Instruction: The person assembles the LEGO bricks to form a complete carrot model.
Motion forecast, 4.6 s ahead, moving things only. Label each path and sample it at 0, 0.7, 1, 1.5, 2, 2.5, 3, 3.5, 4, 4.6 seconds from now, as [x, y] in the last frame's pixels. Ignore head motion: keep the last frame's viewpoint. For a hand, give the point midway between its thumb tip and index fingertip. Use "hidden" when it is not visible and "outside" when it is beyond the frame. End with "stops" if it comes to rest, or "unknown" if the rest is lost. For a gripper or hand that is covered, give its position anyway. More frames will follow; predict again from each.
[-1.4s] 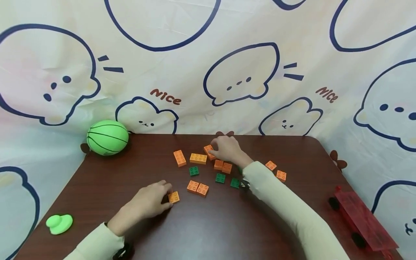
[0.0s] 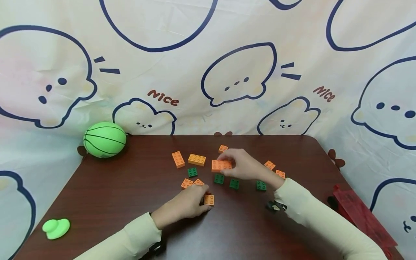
long orange brick: [222, 166] [216, 197] [214, 197] stops
left hand: [205, 204] [208, 204] [206, 204] [206, 203] [206, 204] [205, 203] [208, 201] [208, 201] [202, 173] [173, 161]
right hand: [215, 168] [209, 199] [206, 199] [205, 199] [207, 201] stops

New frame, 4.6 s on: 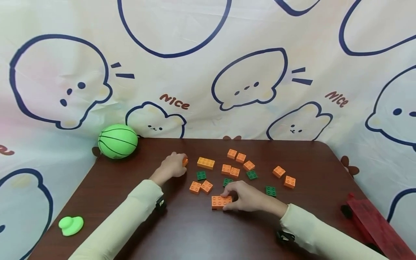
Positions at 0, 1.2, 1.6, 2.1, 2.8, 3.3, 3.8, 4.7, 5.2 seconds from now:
long orange brick: [185, 161] [210, 197] [210, 197] stops
left hand: [183, 163] [213, 201] stops
right hand: [218, 204] [218, 203] [220, 203] [220, 203] [220, 203] [220, 204] [220, 203] [203, 161] [199, 162]

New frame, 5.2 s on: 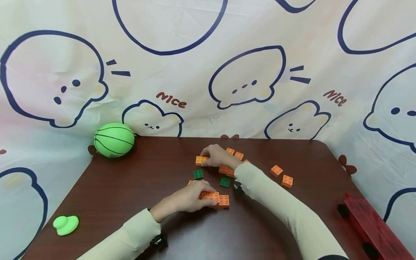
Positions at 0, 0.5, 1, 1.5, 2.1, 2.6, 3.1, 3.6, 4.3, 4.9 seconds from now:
long yellow-orange brick: [203, 161] [224, 164] [231, 191] [229, 196] stops
left hand: [213, 199] [214, 200] [214, 200] [214, 200] [214, 200] [215, 200] [215, 200] [215, 200] [213, 194] [190, 191]
right hand: [196, 161] [214, 166] [220, 193] [219, 200] [218, 200] [218, 201] [218, 200] [216, 200] [218, 201] [213, 198]

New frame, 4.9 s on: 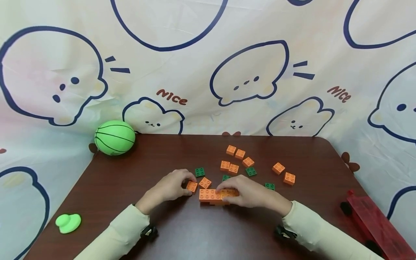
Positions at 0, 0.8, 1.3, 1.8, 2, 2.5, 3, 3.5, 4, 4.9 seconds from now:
small orange square brick: [192, 186] [198, 187] [203, 190] stops
left hand: [191, 189] [198, 189] [204, 192] stops

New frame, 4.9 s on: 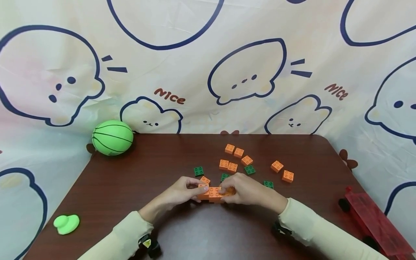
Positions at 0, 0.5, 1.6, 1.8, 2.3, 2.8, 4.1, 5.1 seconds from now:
small orange square brick: [232, 167] [232, 167] [236, 184] [236, 190] stops
left hand: [203, 188] [204, 183] [219, 194] stops
right hand: [216, 199] [215, 192] [232, 188] [232, 194] [231, 194] [233, 197] [232, 196] [230, 193]

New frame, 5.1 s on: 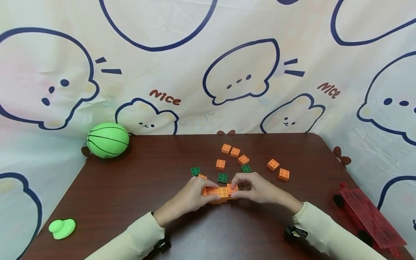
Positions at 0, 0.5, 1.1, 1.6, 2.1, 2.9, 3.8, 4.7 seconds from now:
small orange square brick: [220, 165] [220, 165] [220, 165] [220, 165] [220, 164] [214, 183] [211, 189] [211, 190]
left hand: [216, 193] [216, 193] [216, 193] [213, 191] [202, 193] stops
right hand: [227, 192] [227, 194] [227, 193] [224, 173] [215, 168] [211, 188] [212, 196] [212, 197]

